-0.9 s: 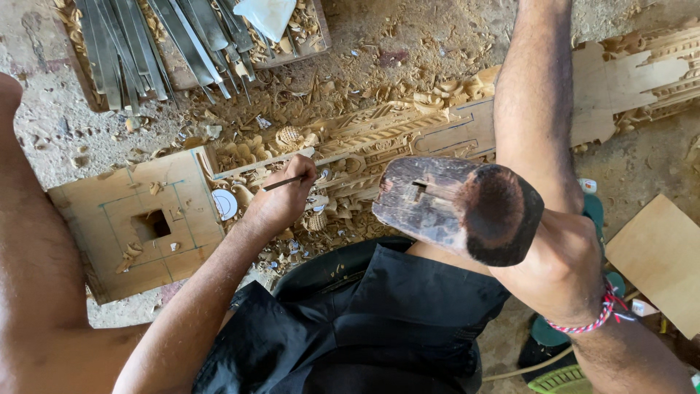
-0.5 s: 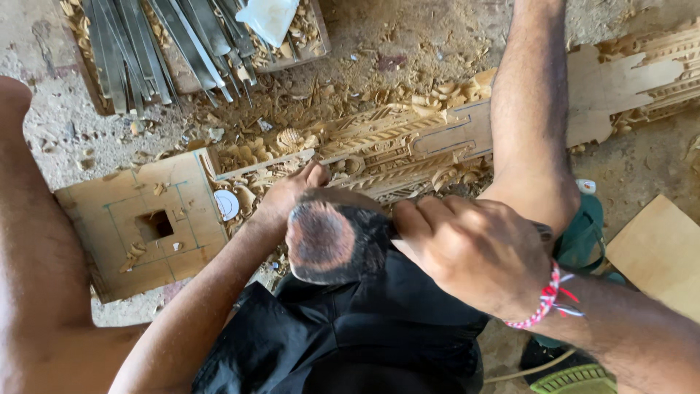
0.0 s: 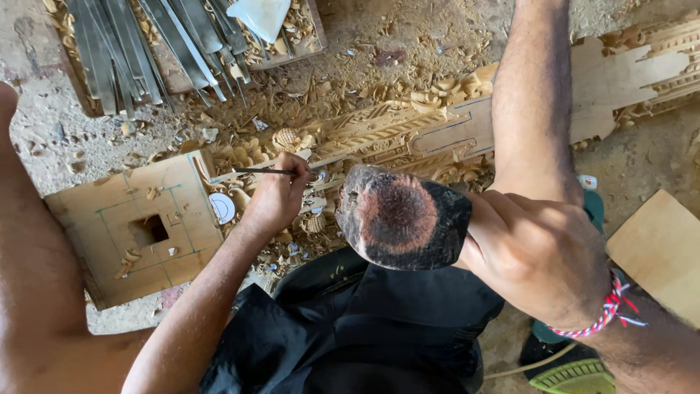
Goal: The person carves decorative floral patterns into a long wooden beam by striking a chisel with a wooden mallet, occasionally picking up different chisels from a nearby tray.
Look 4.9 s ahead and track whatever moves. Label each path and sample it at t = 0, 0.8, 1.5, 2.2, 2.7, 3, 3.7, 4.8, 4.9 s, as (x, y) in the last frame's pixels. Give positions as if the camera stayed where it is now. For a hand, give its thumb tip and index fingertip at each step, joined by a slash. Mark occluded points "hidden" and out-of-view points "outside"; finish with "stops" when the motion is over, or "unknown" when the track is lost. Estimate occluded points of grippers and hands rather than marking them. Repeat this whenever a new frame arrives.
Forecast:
dark wooden mallet: (405, 219) (337, 228) (545, 169) (546, 160) (545, 157) (540, 158) (540, 162) (372, 216) (404, 196)
thin steel chisel: (268, 171) (204, 121) (128, 63) hidden hidden hidden hidden hidden hidden
thin steel chisel: hidden hidden hidden hidden hidden (191, 72) (293, 160) (292, 144) (296, 143)
left hand: (304, 175)/(300, 177) (313, 190)/(314, 183) (156, 81)/(144, 58) (135, 71)/(130, 73) (139, 86)/(132, 80) (256, 136)/(247, 126) (311, 177)/(312, 174) stops
right hand: (449, 217)/(471, 231) (399, 207)/(417, 221) (527, 203)/(545, 234) (530, 197)/(542, 230) (526, 191)/(540, 227) (523, 191)/(539, 227) (524, 195)/(540, 230) (407, 217)/(428, 199) (433, 204)/(454, 197)

